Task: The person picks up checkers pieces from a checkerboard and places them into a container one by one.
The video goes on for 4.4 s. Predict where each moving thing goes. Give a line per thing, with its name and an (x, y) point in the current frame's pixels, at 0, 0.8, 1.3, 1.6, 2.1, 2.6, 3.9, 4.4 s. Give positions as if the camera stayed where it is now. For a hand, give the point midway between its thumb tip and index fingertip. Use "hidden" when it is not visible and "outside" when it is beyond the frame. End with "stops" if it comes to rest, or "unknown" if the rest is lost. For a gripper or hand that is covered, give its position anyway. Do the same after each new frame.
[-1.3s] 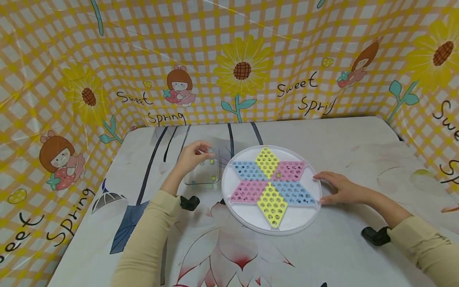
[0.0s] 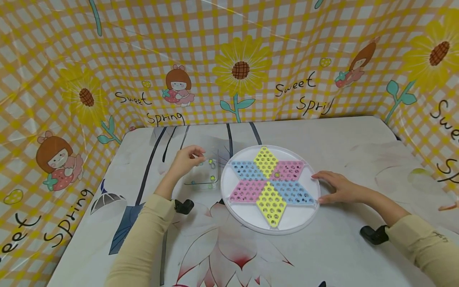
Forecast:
yellow-green glass marble: (277, 175) (277, 175) (277, 175) (277, 175) (275, 172) (272, 170) (262, 159) (247, 153)
left hand: (219, 156) (262, 156) (285, 166) (291, 170) (291, 176) (290, 176) (276, 160) (261, 153)

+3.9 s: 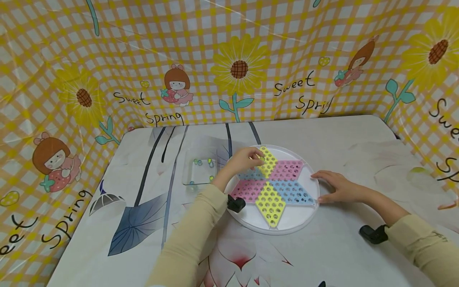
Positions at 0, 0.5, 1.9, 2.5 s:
yellow-green glass marble: (262, 159) (247, 153) (214, 150) hidden
left hand: (276, 159) (260, 153) (229, 151) unknown

